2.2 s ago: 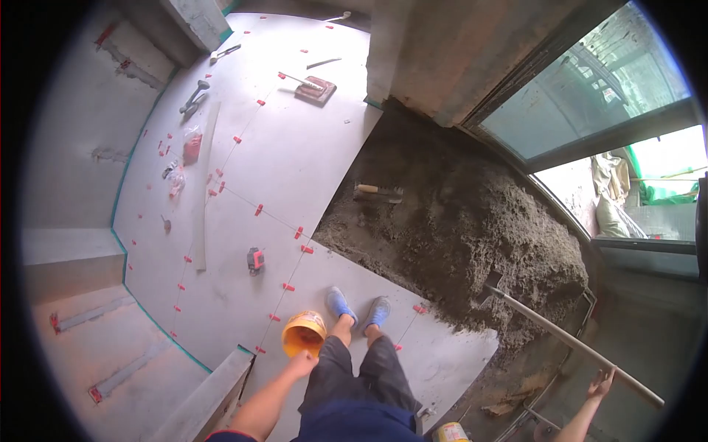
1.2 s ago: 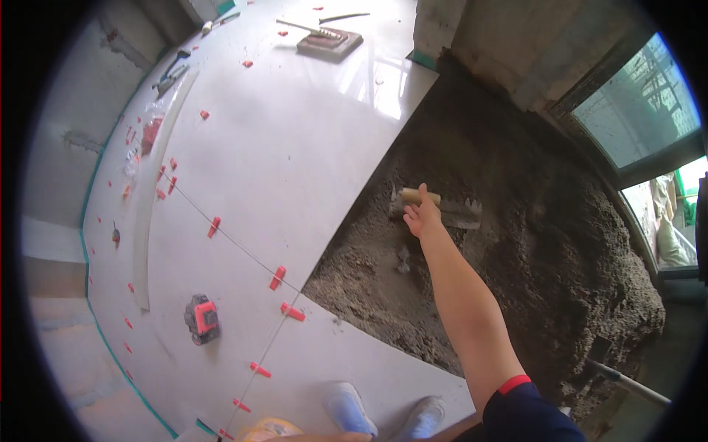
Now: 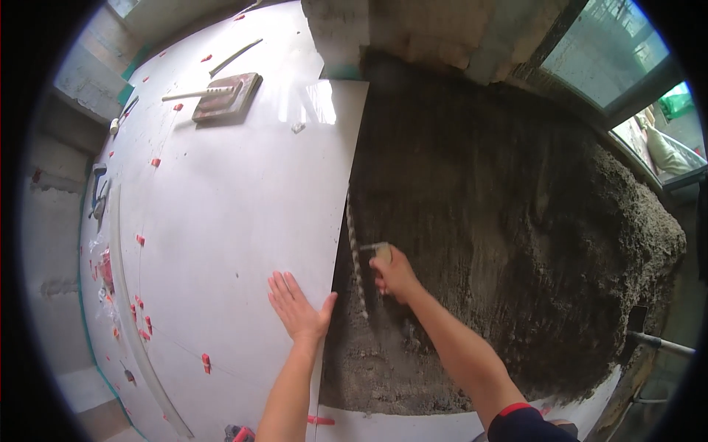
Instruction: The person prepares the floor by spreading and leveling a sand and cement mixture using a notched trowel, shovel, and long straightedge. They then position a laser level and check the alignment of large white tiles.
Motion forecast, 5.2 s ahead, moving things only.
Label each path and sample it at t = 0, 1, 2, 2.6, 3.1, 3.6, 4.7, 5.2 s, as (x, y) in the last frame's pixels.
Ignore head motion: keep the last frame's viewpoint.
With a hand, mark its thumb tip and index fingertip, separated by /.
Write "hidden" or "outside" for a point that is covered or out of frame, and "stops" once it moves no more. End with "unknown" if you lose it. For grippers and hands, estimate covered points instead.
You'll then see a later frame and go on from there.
notched trowel with wooden handle: (361, 254) (362, 260) (367, 411) (395, 433) (492, 408) (508, 398) (559, 392) (584, 391)
left hand: (332, 296)/(285, 274) (313, 292)/(292, 273) (307, 320)/(295, 296) (313, 335)/(300, 309) (302, 333)/(296, 309) (297, 329)/(292, 307) unknown
right hand: (373, 263)/(378, 258) (381, 256)/(376, 263) (382, 393)/(385, 400) (408, 413)/(414, 406) (513, 396)/(513, 391) (541, 385)/(542, 383) (577, 383)/(578, 380) (597, 380)/(598, 373)

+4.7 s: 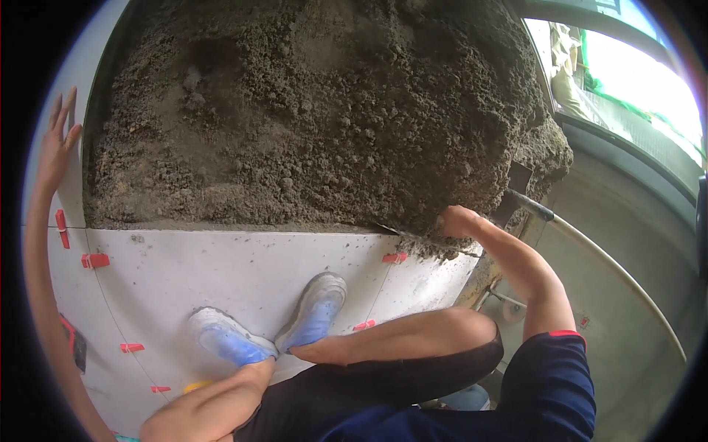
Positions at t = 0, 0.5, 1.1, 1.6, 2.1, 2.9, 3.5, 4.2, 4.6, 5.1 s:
notched trowel with wooden handle: (418, 236) (457, 240) (266, 223) (283, 222) (259, 213) (208, 210) (176, 228) (191, 201) (179, 202) (158, 220)
right hand: (442, 231)/(443, 228) (473, 229)/(473, 223) (294, 204)/(300, 200) (299, 191)/(307, 190) (286, 178)/(289, 176) (229, 176)/(229, 174) (194, 194)/(196, 189) (203, 162)/(204, 162) (187, 164)/(187, 163) (172, 186)/(178, 181)

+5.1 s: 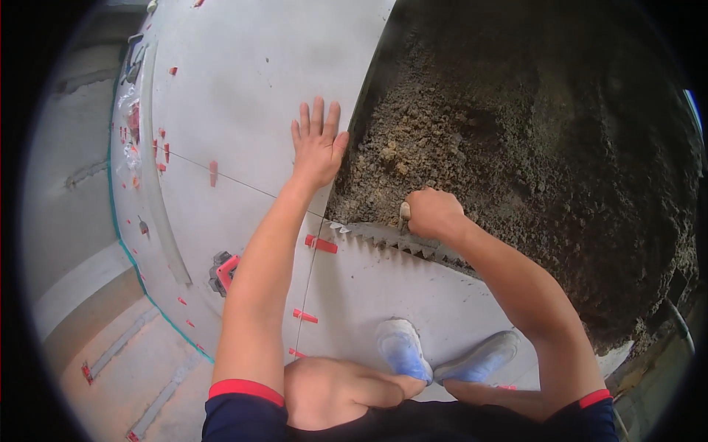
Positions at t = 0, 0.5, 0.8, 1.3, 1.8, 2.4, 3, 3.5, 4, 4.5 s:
notched trowel with wooden handle: (398, 240) (398, 235) (395, 232) (401, 238) (362, 203) (340, 244) (430, 206) (529, 156) (526, 155) (530, 151)
right hand: (421, 220)/(424, 216) (423, 215)/(422, 212) (422, 211)/(420, 207) (432, 222)/(432, 220) (379, 207)/(372, 211) (353, 256)/(353, 258) (447, 218)/(449, 216) (541, 182)/(552, 177) (534, 185)/(547, 173) (537, 178)/(543, 180)

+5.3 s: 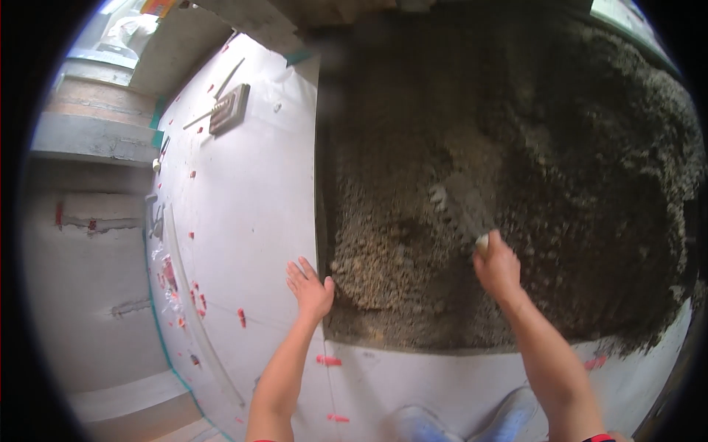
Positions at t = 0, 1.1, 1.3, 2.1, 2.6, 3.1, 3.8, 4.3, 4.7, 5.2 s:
notched trowel with wooden handle: (465, 212) (337, 58) (343, 64) (347, 62) (378, 59) (490, 18) (464, 150) (492, 268) (524, 209) (667, 306)
left hand: (326, 277)/(298, 258) (325, 184)/(291, 170) (325, 185)/(292, 171) (327, 184)/(293, 171) (322, 185)/(291, 170) (318, 183)/(287, 168) (319, 177)/(290, 166) (324, 208)/(300, 193) unknown
right hand: (481, 254)/(490, 242) (346, 45)/(350, 57) (351, 52)/(360, 60) (349, 51)/(359, 63) (386, 49)/(396, 60) (511, 31)/(518, 39) (489, 187)/(495, 174) (490, 293)/(491, 279) (524, 233)/(529, 228) (632, 340)/(643, 330)

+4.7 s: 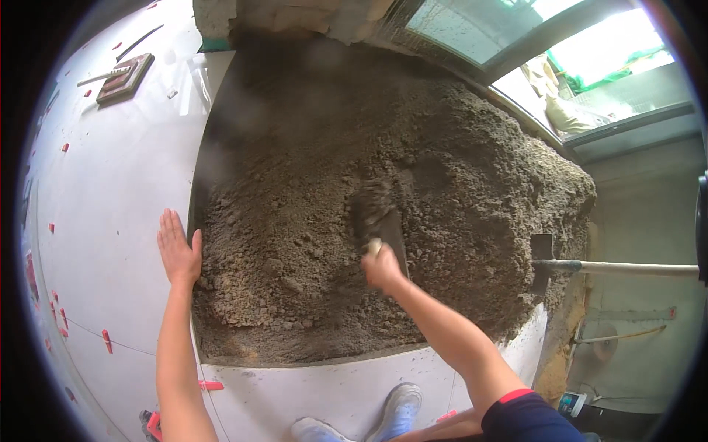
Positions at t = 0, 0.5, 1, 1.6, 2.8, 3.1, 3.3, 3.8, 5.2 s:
notched trowel with wooden handle: (386, 238) (519, 305) (493, 399) stops
long-handled shovel: (614, 269) (614, 269) (614, 269) (644, 294) hidden hidden hidden (603, 419) (631, 425)
right hand: (382, 258)/(387, 254) (495, 334)/(503, 327) (497, 396)/(498, 398) (676, 308)/(682, 305) unknown

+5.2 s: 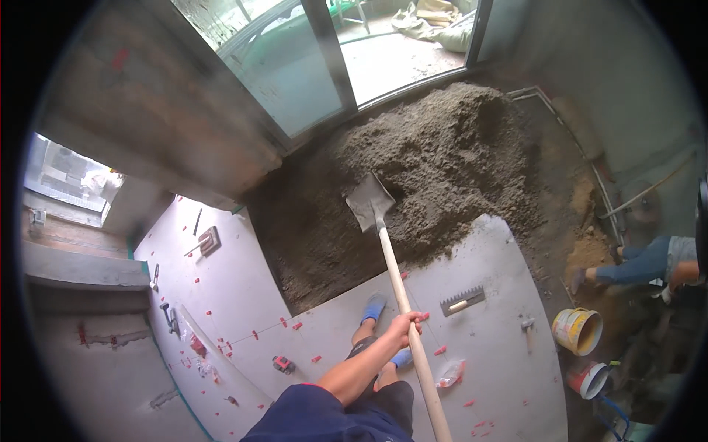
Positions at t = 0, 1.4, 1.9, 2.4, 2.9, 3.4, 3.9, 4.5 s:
long-handled shovel: (402, 298) (382, 325) (379, 325) (422, 346) (415, 327) (399, 343) (372, 359) (439, 359)
left hand: (422, 314)/(420, 317) (391, 334)/(389, 335) (386, 321)/(382, 331) (435, 382)/(433, 388) (423, 308)/(422, 309) (409, 351)/(405, 351) (380, 354)/(376, 357) (446, 369)/(444, 372)

